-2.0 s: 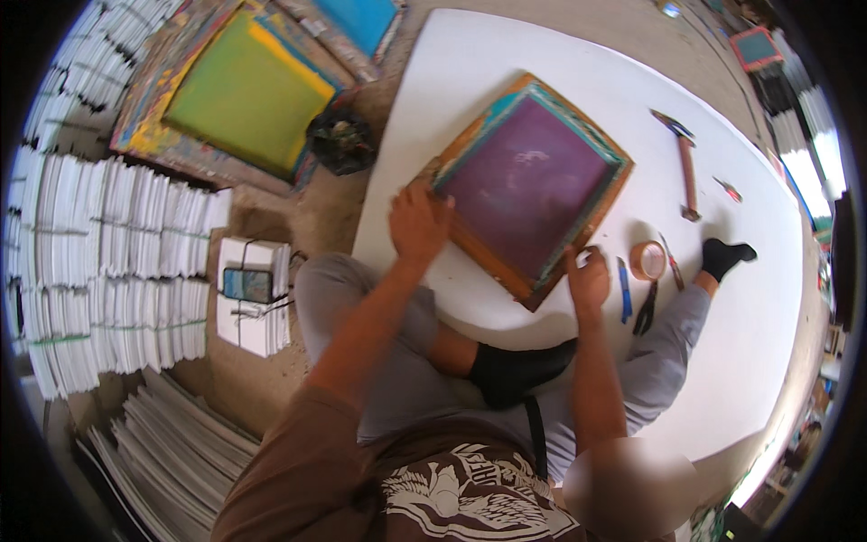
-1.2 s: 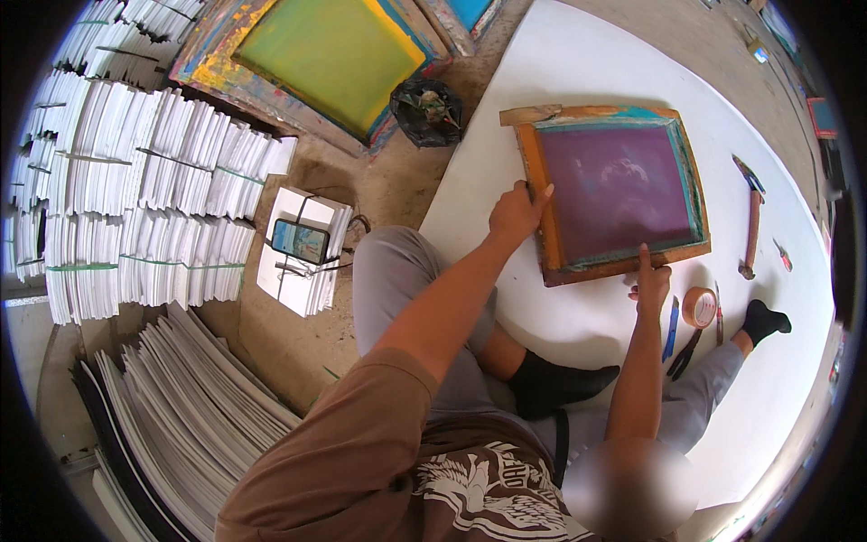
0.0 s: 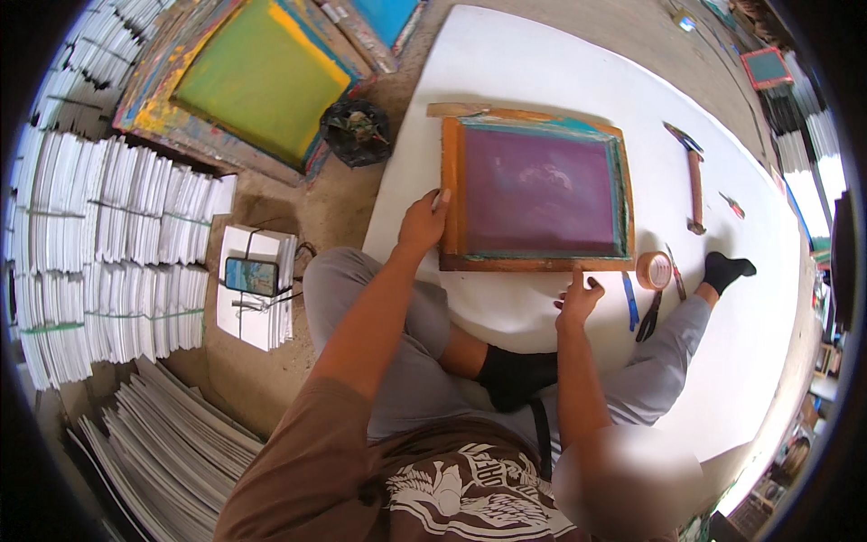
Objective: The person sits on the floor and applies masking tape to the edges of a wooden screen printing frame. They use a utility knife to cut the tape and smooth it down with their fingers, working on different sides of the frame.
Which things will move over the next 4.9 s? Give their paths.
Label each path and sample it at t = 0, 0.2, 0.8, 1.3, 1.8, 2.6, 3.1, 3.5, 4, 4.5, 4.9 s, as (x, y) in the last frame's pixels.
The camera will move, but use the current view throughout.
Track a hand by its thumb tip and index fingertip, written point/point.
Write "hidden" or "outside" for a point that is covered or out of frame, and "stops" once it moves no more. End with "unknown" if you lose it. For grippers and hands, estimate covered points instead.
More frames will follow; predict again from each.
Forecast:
blue utility knife: (630, 301) (630, 301) (630, 301) (630, 301) (630, 301) (630, 301) (630, 301) (630, 301) (630, 301) (625, 312) (631, 318)
left hand: (459, 201)/(433, 188) (464, 208)/(440, 197) (460, 218)/(438, 188) (467, 170)/(443, 168) (467, 153)/(450, 164) (471, 130)/(449, 151) (473, 140)/(457, 120) (466, 179)/(451, 151) (496, 274)/(496, 240) (484, 264)/(484, 241) (483, 264)/(486, 241)
right hand: (574, 265)/(587, 277) (606, 261)/(634, 258) (608, 262)/(639, 257) (603, 273)/(633, 270) (610, 277)/(639, 271) (605, 282)/(636, 274) (604, 282)/(635, 274) (600, 280)/(634, 272) (611, 278)/(628, 270) (600, 305)/(613, 295) (623, 307)/(634, 303)

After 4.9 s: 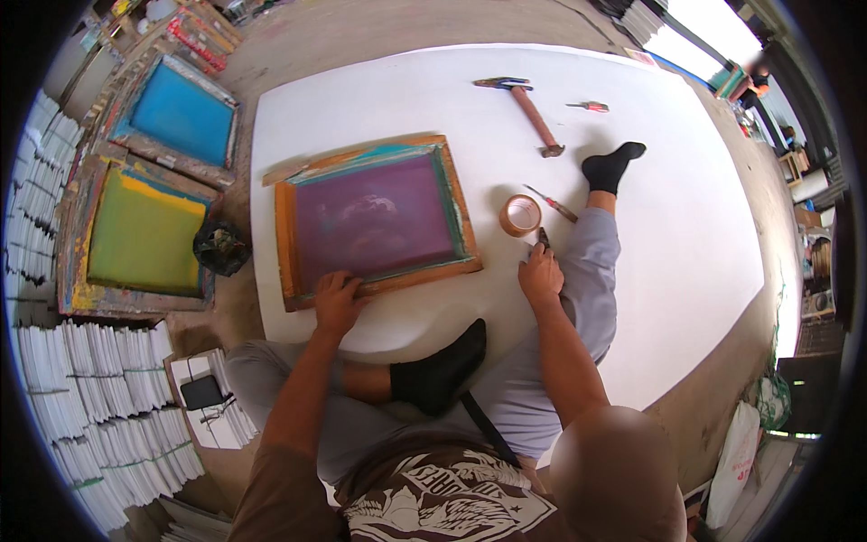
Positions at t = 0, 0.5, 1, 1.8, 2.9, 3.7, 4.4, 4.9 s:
roll of brown tape: (520, 214) (520, 214) (520, 214) (520, 214) (439, 241) (391, 263) (362, 298) (364, 300)
blue utility knife: (513, 273) (533, 274) stops
left hand: (368, 300)/(360, 280) (376, 301)/(366, 280) (289, 278)/(282, 290) (301, 285)/(290, 296) (427, 278)/(401, 240) (358, 301)/(362, 273) (341, 336)/(314, 300) (328, 335)/(323, 288)
right hand: (524, 264)/(534, 254) (458, 287)/(455, 262) (457, 288)/(458, 272) (458, 285)/(462, 270) (465, 269)/(452, 263) (386, 300)/(413, 239) (368, 331)/(354, 256) (368, 326)/(362, 279)

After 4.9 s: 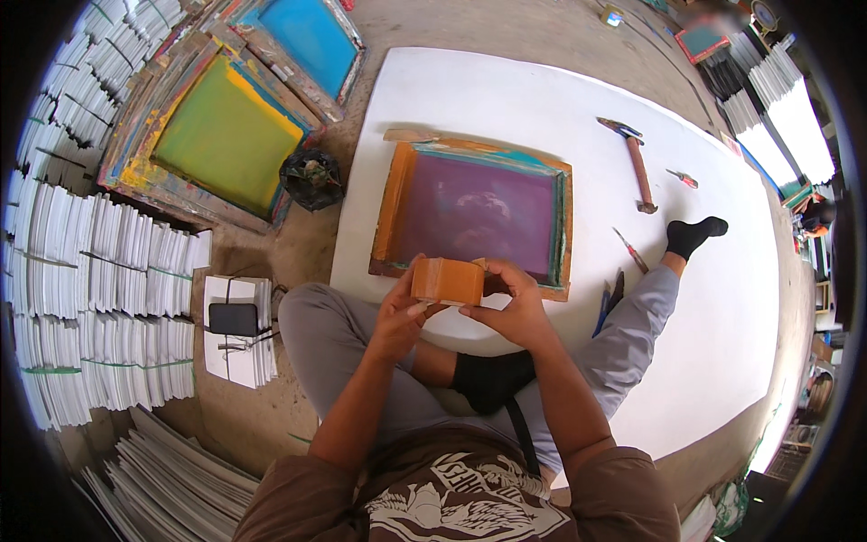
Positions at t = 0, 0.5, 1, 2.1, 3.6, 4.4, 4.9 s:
roll of brown tape: (448, 282) (459, 274) (453, 273) (469, 284) (465, 288) (465, 294) (465, 306)
left hand: (423, 306)/(422, 258) (423, 272)/(443, 254) (405, 264)/(455, 255) (493, 322)/(450, 248) (480, 320)/(465, 252) (482, 325)/(466, 256) (465, 327)/(473, 268)
right hand: (465, 309)/(474, 262) (474, 302)/(496, 250) (473, 313)/(505, 252) (493, 298)/(528, 254) (516, 293)/(522, 284) (512, 296)/(518, 288) (519, 301)/(526, 279)

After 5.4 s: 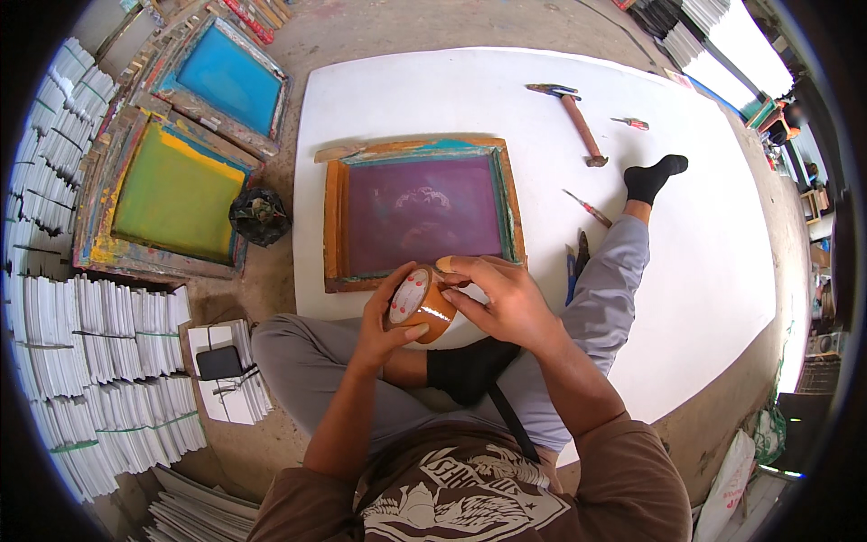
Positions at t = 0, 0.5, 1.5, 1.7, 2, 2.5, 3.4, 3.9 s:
roll of brown tape: (421, 302) (420, 305) (425, 307) (424, 306) (422, 306) (426, 307) (427, 308) (437, 320)
left hand: (422, 330)/(411, 263) (426, 332)/(409, 266) (431, 330)/(416, 269) (430, 330)/(415, 269) (430, 330)/(413, 271) (435, 330)/(416, 271) (432, 327)/(417, 275) (429, 339)/(438, 292)
right hand: (449, 295)/(450, 265) (451, 293)/(445, 265) (459, 285)/(454, 251) (454, 291)/(450, 258) (453, 291)/(444, 264) (457, 292)/(449, 258) (454, 289)/(468, 259) (478, 283)/(487, 265)

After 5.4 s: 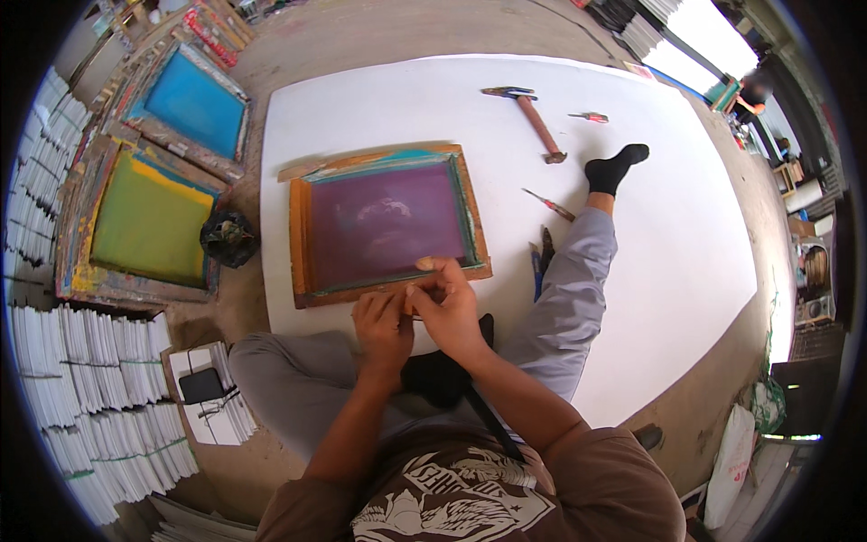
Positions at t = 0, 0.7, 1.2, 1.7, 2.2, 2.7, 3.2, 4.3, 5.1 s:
roll of brown tape: (410, 306) (427, 304) (431, 304) (435, 306) (427, 322) (404, 320) (405, 328) (404, 332) (411, 326)
left hand: (407, 304)/(405, 290) (383, 289)/(383, 296) (379, 297)/(379, 307) (375, 301)/(375, 309) (376, 310)/(369, 317) (368, 299)/(361, 307) (366, 302)/(359, 310) (360, 313)/(356, 317) (404, 327)/(395, 323)
right hand: (413, 291)/(423, 267) (425, 323)/(436, 289) (424, 328)/(428, 287) (430, 328)/(429, 288) (428, 339)/(428, 306) (414, 185)/(427, 157) (444, 173)/(444, 144) (481, 232)/(501, 219) (410, 356)/(419, 313)

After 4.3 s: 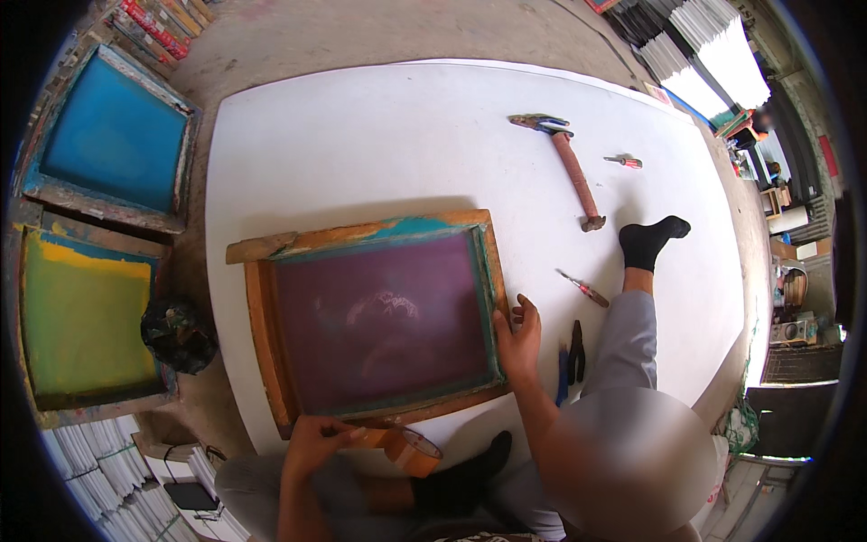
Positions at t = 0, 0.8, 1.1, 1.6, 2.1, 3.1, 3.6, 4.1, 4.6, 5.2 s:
wooden screen printing frame with purple mesh: (379, 322) (392, 347) stops
roll of brown tape: (413, 451) (425, 452) (414, 439) (448, 450) (497, 492) (528, 393) (545, 370) (548, 379) (542, 364) (532, 364)
left hand: (359, 433)/(353, 431) (424, 472)/(411, 462) (428, 486)/(412, 478) (417, 500)/(398, 490) (332, 513)/(313, 491) (292, 431)/(292, 433) (297, 427)/(297, 422) (299, 419)/(292, 417) (299, 412)/(290, 414) (291, 402)/(286, 402)
right hand: (498, 314)/(522, 296) (420, 471)/(428, 425) (420, 468)/(427, 426) (428, 463)/(460, 433) (478, 503)/(514, 480) (525, 412)/(523, 376) (538, 391)/(544, 356) (537, 398)/(542, 366) (532, 382)/(530, 363) (524, 379)/(522, 367)

